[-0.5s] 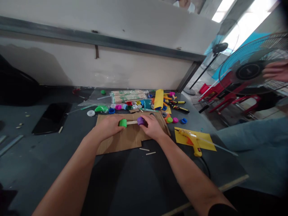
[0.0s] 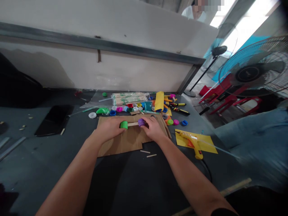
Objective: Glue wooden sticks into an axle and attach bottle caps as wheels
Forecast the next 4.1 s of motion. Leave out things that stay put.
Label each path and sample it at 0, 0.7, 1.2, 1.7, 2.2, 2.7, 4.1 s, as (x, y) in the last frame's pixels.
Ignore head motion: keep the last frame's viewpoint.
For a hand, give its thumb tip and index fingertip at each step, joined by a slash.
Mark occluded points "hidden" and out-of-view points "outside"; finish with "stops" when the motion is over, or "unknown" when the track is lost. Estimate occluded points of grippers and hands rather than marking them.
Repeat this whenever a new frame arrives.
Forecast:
left hand: (124, 128)/(126, 122) (125, 128)/(126, 125) (124, 128)/(125, 126) (124, 129)/(127, 121) (122, 128)/(126, 122) (120, 125)/(122, 116) (129, 153)/(130, 152)
right hand: (142, 126)/(140, 118) (142, 125)/(140, 119) (142, 126)/(140, 119) (142, 126)/(140, 118) (140, 126)/(139, 118) (144, 123)/(143, 113) (194, 147)/(199, 154)

